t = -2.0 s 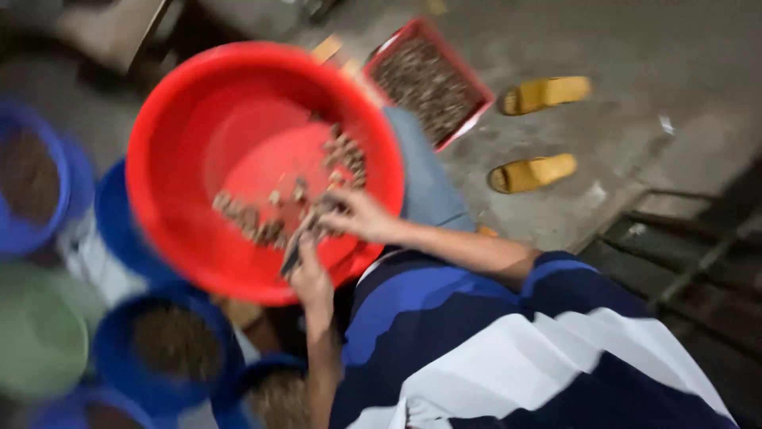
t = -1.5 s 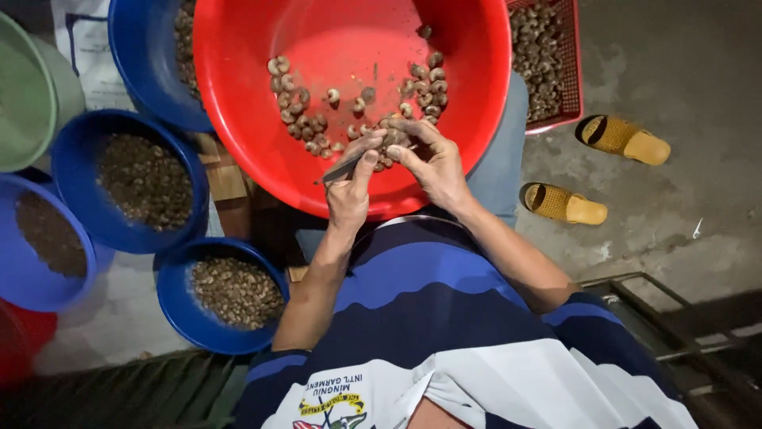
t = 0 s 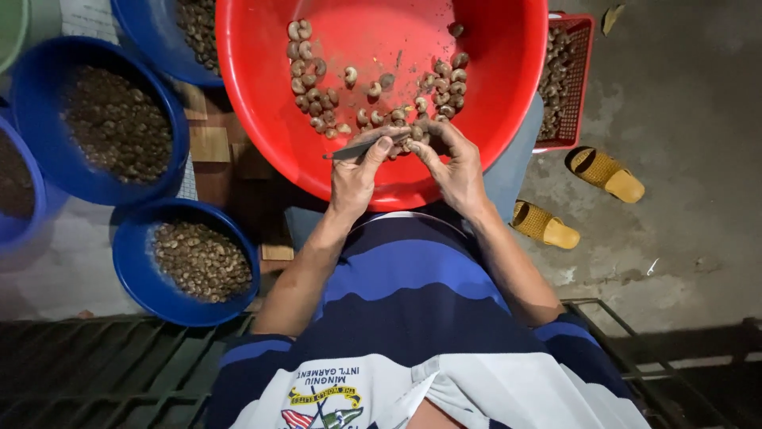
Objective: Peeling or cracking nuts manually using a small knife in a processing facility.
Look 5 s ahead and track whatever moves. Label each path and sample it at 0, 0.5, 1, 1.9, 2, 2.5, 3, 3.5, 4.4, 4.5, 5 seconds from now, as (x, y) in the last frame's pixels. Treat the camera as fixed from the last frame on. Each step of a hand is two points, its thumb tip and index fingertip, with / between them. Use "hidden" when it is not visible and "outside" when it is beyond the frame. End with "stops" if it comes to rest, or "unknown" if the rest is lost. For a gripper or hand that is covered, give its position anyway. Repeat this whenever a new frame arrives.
small knife: (361, 148) (356, 154) (358, 154) (349, 141) (351, 140) (344, 147) (330, 156) (349, 153) (344, 151) (342, 152) (348, 148)
handful of cashew nuts: (414, 136) (415, 140) (415, 144) (608, 109) (621, 102) hidden hidden hidden hidden hidden hidden
handful of cashew nuts: hidden hidden hidden hidden hidden hidden (446, 86) (402, 130) stops
left hand: (392, 139)/(399, 130) (396, 145)/(401, 136) (395, 147)/(401, 137) (368, 139)/(377, 128) (372, 138)/(383, 130) (356, 139)/(372, 137) (336, 146)/(356, 143) (381, 143)/(384, 133) (374, 140)/(379, 130) stops
right hand: (407, 146)/(413, 129) (411, 149)/(421, 131) (405, 155)/(414, 135) (587, 98)/(595, 97) (597, 92)/(620, 78) (449, 82)/(462, 59) (442, 80)/(447, 57) (390, 142)/(396, 121) (392, 143)/(394, 127) stops

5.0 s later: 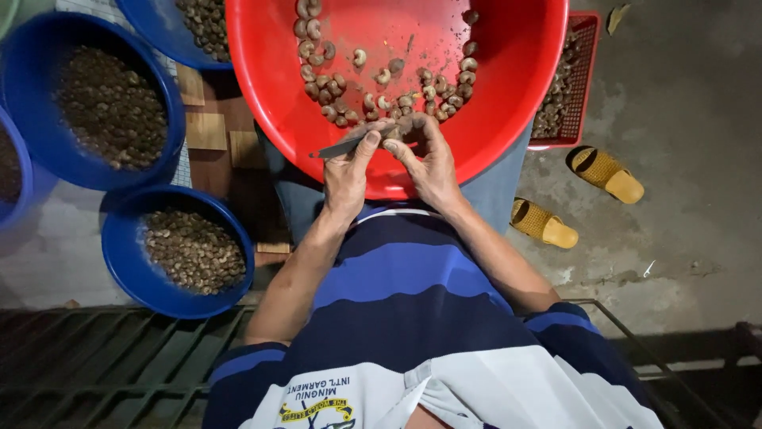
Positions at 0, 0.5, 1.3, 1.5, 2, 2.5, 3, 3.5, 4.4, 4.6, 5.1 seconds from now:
handful of cashew nuts: (401, 131) (406, 136) (411, 132) (408, 143) (405, 148) (576, 106) hidden hidden hidden hidden hidden
handful of cashew nuts: hidden hidden hidden hidden hidden hidden hidden (449, 103) (403, 137) stops
left hand: (380, 134)/(387, 124) (386, 141)/(391, 130) (390, 149)/(395, 139) (389, 146)/(395, 138) (389, 147)/(393, 140) (359, 137)/(363, 129) (362, 143)/(366, 132) (362, 146)/(367, 135) (389, 144)/(393, 133) stops
right hand: (390, 143)/(400, 126) (399, 144)/(405, 122) (402, 149)/(414, 127) (398, 155)/(409, 137) (394, 162)/(401, 141) (562, 103)/(575, 91) (468, 85)/(480, 61) (446, 101)/(446, 90) (401, 138)/(405, 120) stops

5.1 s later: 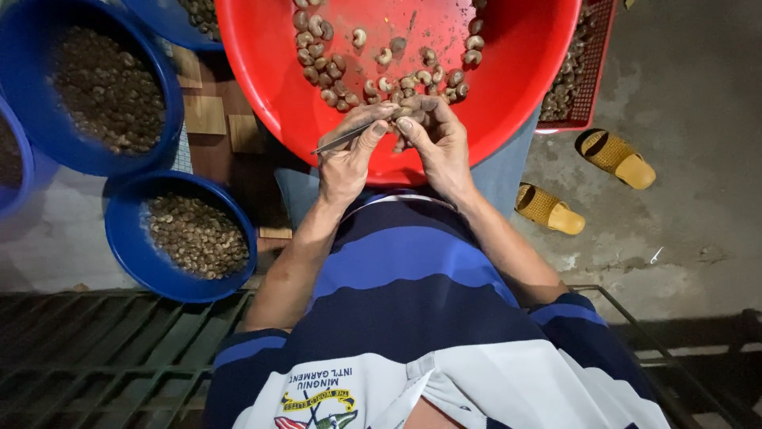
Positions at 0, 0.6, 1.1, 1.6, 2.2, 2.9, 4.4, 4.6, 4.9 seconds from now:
small knife: (350, 137) (347, 141) (347, 143) (349, 137) (347, 129) (333, 133) (356, 141) (353, 140) (348, 139)
handful of cashew nuts: (406, 119) (406, 119) (406, 124) (407, 125) (611, 107) hidden hidden hidden hidden
left hand: (387, 123)/(391, 111) (386, 126)/(390, 114) (389, 129)/(392, 118) (388, 128)/(390, 117) (372, 122)/(374, 110) (347, 120)/(364, 111) (387, 131)/(390, 114) (386, 128)/(395, 118) (382, 131)/(389, 120)
right hand: (402, 120)/(404, 106) (403, 127)/(405, 101) (395, 135)/(401, 109) (392, 135)/(401, 118) (600, 98)/(605, 92) (431, 104)/(433, 76) (404, 127)/(402, 104) stops

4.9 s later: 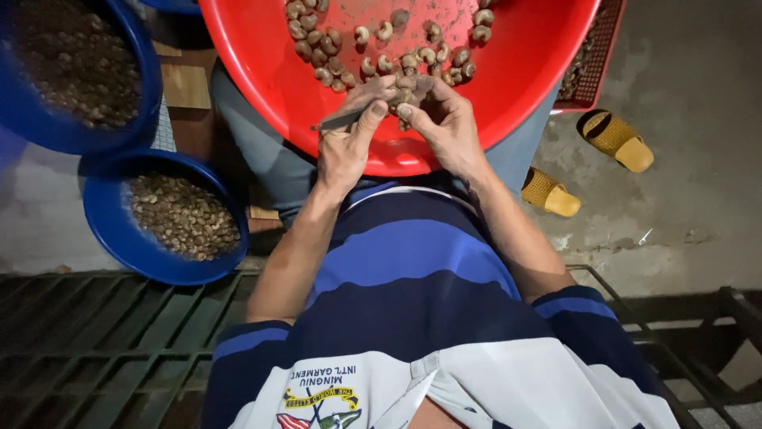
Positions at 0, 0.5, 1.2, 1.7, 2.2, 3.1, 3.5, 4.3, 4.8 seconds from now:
small knife: (345, 119) (344, 120) (345, 118) (347, 127) (362, 132) (339, 113) (332, 114) (334, 115) (343, 122)
handful of cashew nuts: (407, 94) (409, 96) (415, 99) (418, 96) (413, 109) (627, 89) hidden hidden hidden
handful of cashew nuts: hidden hidden hidden hidden hidden hidden (416, 80) (410, 85) (412, 98)
left hand: (382, 110)/(390, 98) (380, 109)/(388, 94) (380, 106)/(386, 92) (384, 117)/(392, 101) (399, 133)/(404, 117) (362, 105)/(369, 94) (360, 111)/(363, 93) (363, 107)/(370, 92) (380, 110)/(386, 98)
right hand: (404, 111)/(401, 85) (405, 112)/(403, 83) (408, 114)/(410, 82) (412, 109)/(413, 81) (410, 128)/(409, 92) (617, 62)/(668, 45) (418, 70)/(419, 43) (406, 93)/(403, 73) (402, 107)/(410, 91)

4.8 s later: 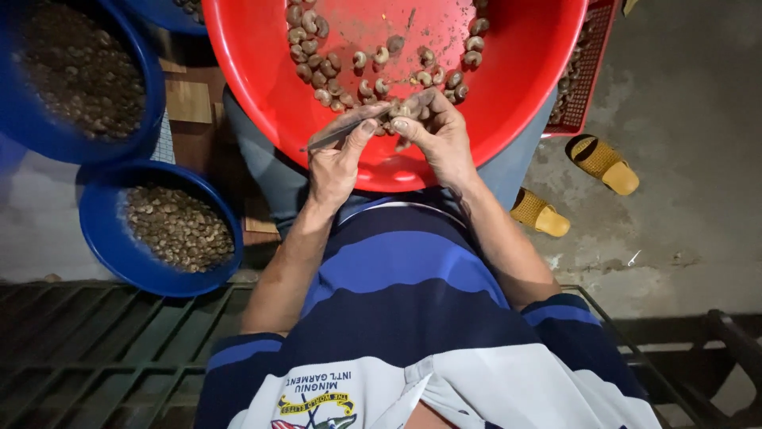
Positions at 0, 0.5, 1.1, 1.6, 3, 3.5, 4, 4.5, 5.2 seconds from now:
small knife: (341, 133) (348, 139) (347, 138) (344, 137) (345, 136) (332, 128) (328, 128) (324, 130) (352, 143)
handful of cashew nuts: (406, 113) (402, 113) (405, 115) (399, 117) (397, 127) (595, 113) hidden hidden hidden
handful of cashew nuts: hidden hidden hidden hidden hidden hidden hidden (432, 81) (400, 121)
left hand: (377, 123)/(382, 112) (386, 130)/(388, 115) (385, 130)/(389, 118) (384, 129)/(387, 118) (387, 126)/(391, 119) (355, 123)/(361, 108) (352, 123)/(353, 106) (346, 125)/(349, 109) (391, 132)/(395, 115)
right hand: (397, 122)/(404, 107) (409, 115)/(408, 109) (403, 118)/(408, 100) (388, 130)/(397, 114) (403, 124)/(393, 128) (606, 98)/(596, 96) (549, 72)/(563, 54) (435, 67)/(436, 51) (407, 127)/(398, 119)

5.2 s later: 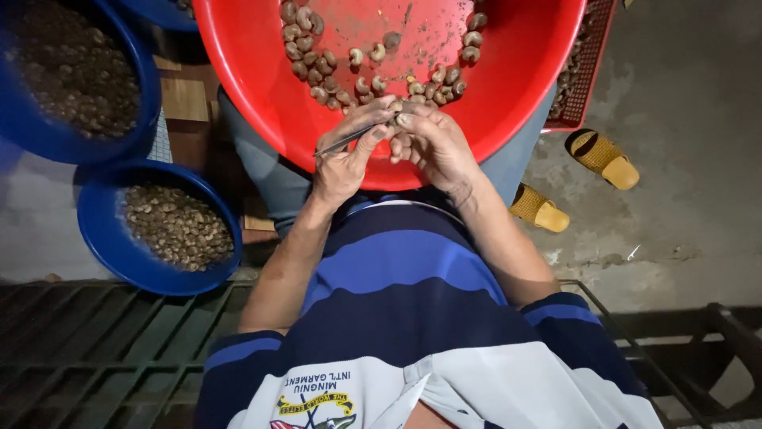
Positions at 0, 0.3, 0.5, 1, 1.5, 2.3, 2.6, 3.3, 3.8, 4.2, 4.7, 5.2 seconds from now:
small knife: (349, 138) (342, 140) (342, 137) (350, 143) (350, 144) (347, 137) (347, 133) (338, 122) (329, 124) (344, 123) (364, 129) (356, 127)
handful of cashew nuts: (398, 116) (397, 118) (395, 119) (406, 117) (404, 119) (404, 123) (458, 125) hidden hidden hidden hidden hidden
handful of cashew nuts: hidden hidden hidden hidden hidden hidden hidden hidden (462, 57) (436, 91) (406, 118) (406, 115)
left hand: (388, 126)/(392, 110) (380, 124)/(386, 108) (382, 125)/(387, 109) (389, 132)/(395, 118) (390, 133)/(394, 117) (379, 127)/(386, 114) (377, 121)/(388, 114) (364, 118)/(368, 103) (356, 118)/(354, 108) (369, 116)/(372, 111) (393, 119)/(395, 110) (387, 122)/(392, 111)
right hand: (405, 121)/(395, 114) (406, 117)/(400, 121) (404, 120)/(395, 119) (399, 125)/(410, 108) (395, 129)/(400, 104) (385, 134)/(409, 114) (425, 116)/(447, 98) (586, 77)/(613, 58) (467, 48)/(467, 47) (425, 91)/(435, 82) (399, 125)/(400, 103) (387, 130)/(403, 102)

